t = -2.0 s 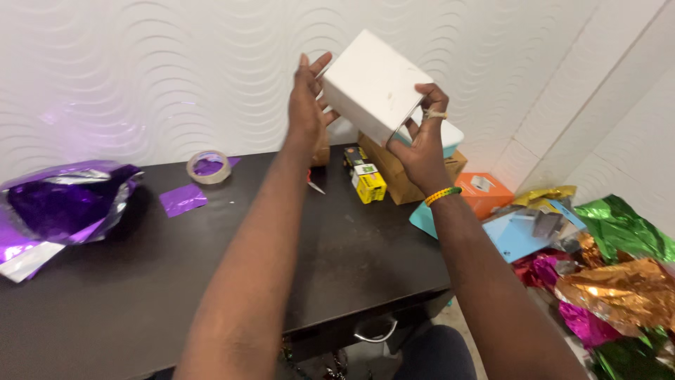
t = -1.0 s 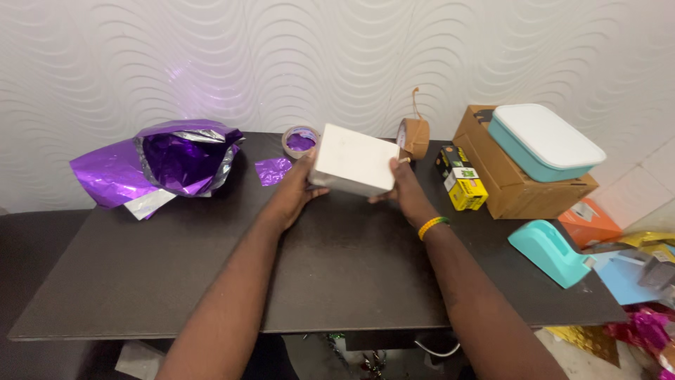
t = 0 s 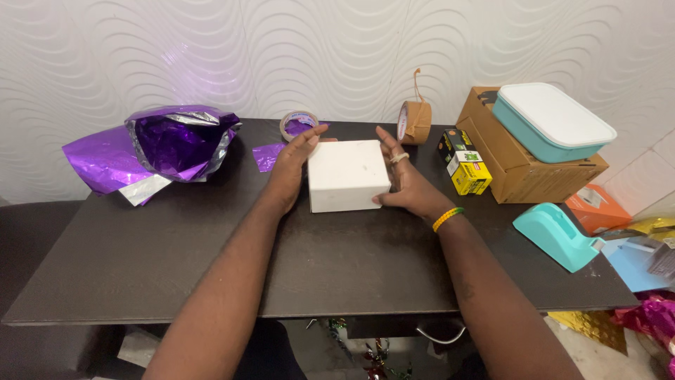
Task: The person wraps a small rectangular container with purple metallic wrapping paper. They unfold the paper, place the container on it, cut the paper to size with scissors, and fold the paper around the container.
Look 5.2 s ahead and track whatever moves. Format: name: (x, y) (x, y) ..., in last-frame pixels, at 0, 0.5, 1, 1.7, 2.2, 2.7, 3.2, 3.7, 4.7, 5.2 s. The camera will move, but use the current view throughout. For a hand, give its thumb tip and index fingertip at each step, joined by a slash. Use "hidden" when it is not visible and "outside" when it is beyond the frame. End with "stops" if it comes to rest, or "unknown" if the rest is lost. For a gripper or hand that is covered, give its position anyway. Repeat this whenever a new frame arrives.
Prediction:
white cardboard box: (348, 174) (354, 157) (368, 129) (499, 92) (504, 94) (538, 107) (526, 128) (537, 107) stops
teal container with white lid: (552, 121) (552, 121) (552, 121) (556, 119) (592, 123) (662, 95) (592, 83) (393, 152) (366, 165) (366, 151)
left hand: (317, 137)/(328, 128) (315, 139)/(321, 135) (329, 122)/(340, 120) (483, 86)/(439, 94) (498, 88)/(448, 108) (522, 116)/(483, 118) (505, 114)/(491, 108) (327, 126)/(346, 133) (350, 181)/(331, 140) (336, 165)/(332, 149)
right hand: (376, 204)/(377, 129) (379, 190)/(389, 123) (403, 163)/(418, 120) (550, 148)/(596, 120) (576, 147)/(619, 135) (633, 130)/outside (585, 143)/(639, 115) (414, 194)/(430, 162) (387, 201)/(389, 171) (387, 185)/(390, 159)

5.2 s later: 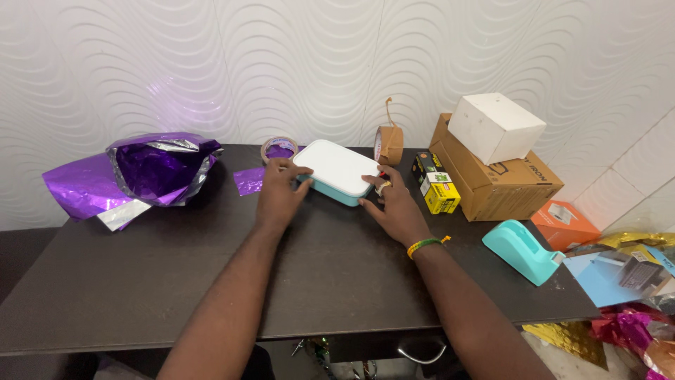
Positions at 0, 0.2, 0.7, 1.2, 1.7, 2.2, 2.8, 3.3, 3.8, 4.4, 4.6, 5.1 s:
teal container with white lid: (335, 171) (336, 168) (326, 179) (294, 195) stops
purple and silver wrapping paper: (137, 176) (137, 176) (137, 176) (137, 176) (161, 180) (206, 191) (197, 195) (214, 193) (262, 195) (305, 218) (301, 212) (301, 232)
left hand: (312, 185)/(308, 170) (318, 185)/(310, 165) (315, 189)/(315, 175) (187, 187)/(186, 174) (162, 194)/(160, 180) (219, 202)/(204, 184) (178, 189)/(172, 173) (187, 196)/(178, 161) (178, 167)/(193, 157) (184, 186)/(187, 175) (189, 200)/(190, 199) (168, 220)/(197, 200)
right hand: (361, 203)/(363, 178) (360, 202)/(363, 170) (349, 215)/(340, 184) (250, 218)/(239, 192) (210, 231)/(198, 201) (221, 232)/(232, 186) (231, 204)/(237, 196) (272, 188)/(275, 184) (359, 150)/(366, 144) (360, 159)/(383, 133) (372, 159)/(378, 149) (379, 171)/(370, 155)

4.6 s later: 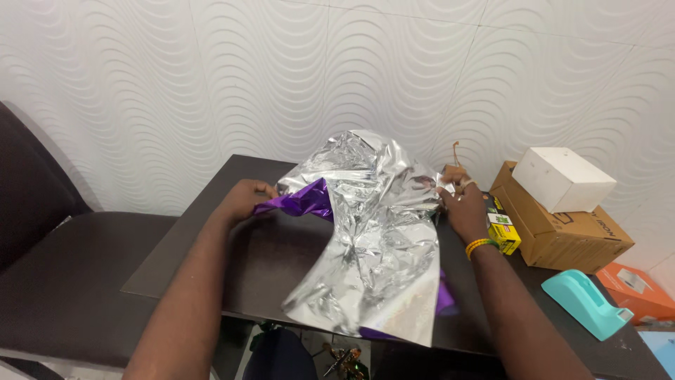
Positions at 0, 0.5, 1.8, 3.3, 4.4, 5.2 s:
teal container with white lid: (399, 193) (399, 193) (399, 193) (399, 193) (403, 189) (418, 188)
purple and silver wrapping paper: (367, 227) (364, 245) (333, 250) (302, 252) (268, 240) (278, 246)
left hand: (277, 201)/(277, 200) (258, 213)/(282, 202) (272, 224)/(265, 194) (320, 247)/(315, 206) (362, 197)/(364, 203) (387, 224)/(378, 230)
right hand: (439, 190)/(445, 182) (444, 201)/(438, 186) (411, 221)/(406, 208) (453, 217)/(464, 200) (415, 199)/(415, 173) (411, 207)/(421, 191)

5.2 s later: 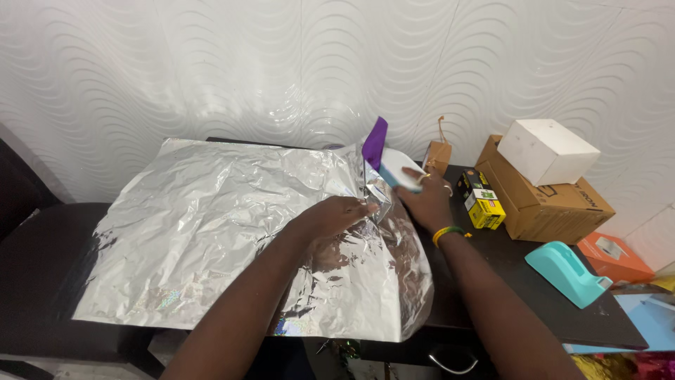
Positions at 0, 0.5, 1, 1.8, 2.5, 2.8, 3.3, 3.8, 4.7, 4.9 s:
teal container with white lid: (401, 170) (454, 116) (411, 177) (376, 232) (383, 261) (384, 272) (376, 264) stops
purple and silver wrapping paper: (258, 237) (270, 234) (272, 249) (287, 266) (283, 265) (283, 265) (282, 262) (274, 263) (281, 257) (278, 258)
left hand: (371, 208)/(362, 215) (386, 214)/(384, 200) (352, 234)/(349, 198) (324, 213)/(324, 195) (320, 214)/(323, 196) (320, 215)/(319, 192) (327, 217)/(316, 188) (324, 216)/(312, 187) (254, 190)/(244, 182) (250, 191)/(238, 181)
right hand: (395, 189)/(405, 171) (474, 154)/(475, 132) (446, 208)/(429, 172) (406, 268)/(399, 204) (419, 304)/(403, 229) (439, 302)/(409, 233) (405, 228)/(404, 212) (406, 223)/(405, 218) (415, 228)/(422, 200) (414, 224)/(422, 205)

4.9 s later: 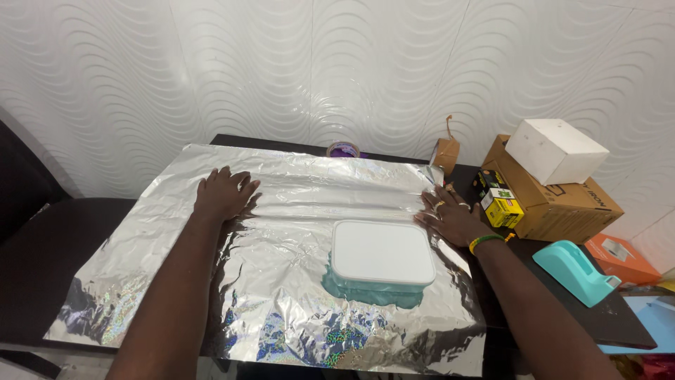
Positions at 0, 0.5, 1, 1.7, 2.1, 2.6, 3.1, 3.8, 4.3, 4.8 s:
purple and silver wrapping paper: (285, 251) (285, 251) (286, 250) (288, 250) (286, 248) (284, 250) (282, 246) (277, 247) (264, 245) (274, 246)
left hand: (258, 184)/(246, 175) (255, 190)/(244, 173) (249, 193)/(235, 174) (240, 194)/(230, 171) (245, 191)/(224, 180) (232, 187)/(223, 175) (221, 181)/(221, 174) (370, 187)/(364, 174) (350, 205)/(340, 182) (350, 204)/(339, 180)
right hand: (421, 219)/(429, 200) (423, 216)/(427, 197) (423, 216)/(427, 199) (428, 213)/(435, 202) (431, 214)/(432, 211) (431, 214)/(439, 219) (431, 215)/(432, 214) (454, 220)/(450, 209) (449, 215)/(444, 205) (440, 203)/(447, 198)

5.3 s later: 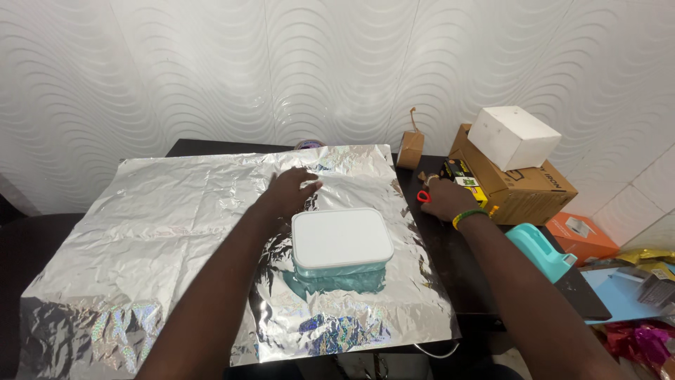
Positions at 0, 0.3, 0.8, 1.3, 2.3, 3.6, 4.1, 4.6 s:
teal container with white lid: (342, 242) (342, 242) (348, 228) (393, 182) (391, 175) stops
purple and silver wrapping paper: (243, 251) (243, 251) (243, 251) (243, 251) (234, 252) (189, 266) (210, 258) (194, 255)
left hand: (322, 185)/(316, 176) (318, 180)/(313, 180) (311, 203)/(314, 192) (312, 197)/(312, 193) (218, 163)/(218, 157) (25, 224)/(3, 230) (45, 244)/(34, 265) (5, 218)/outside
right hand: (424, 207)/(434, 191) (395, 203)/(392, 183) (373, 260)/(354, 207) (396, 209)/(401, 180) (320, 221)/(312, 196) (301, 192)/(315, 187) (256, 200)/(267, 167) (228, 205)/(242, 173)

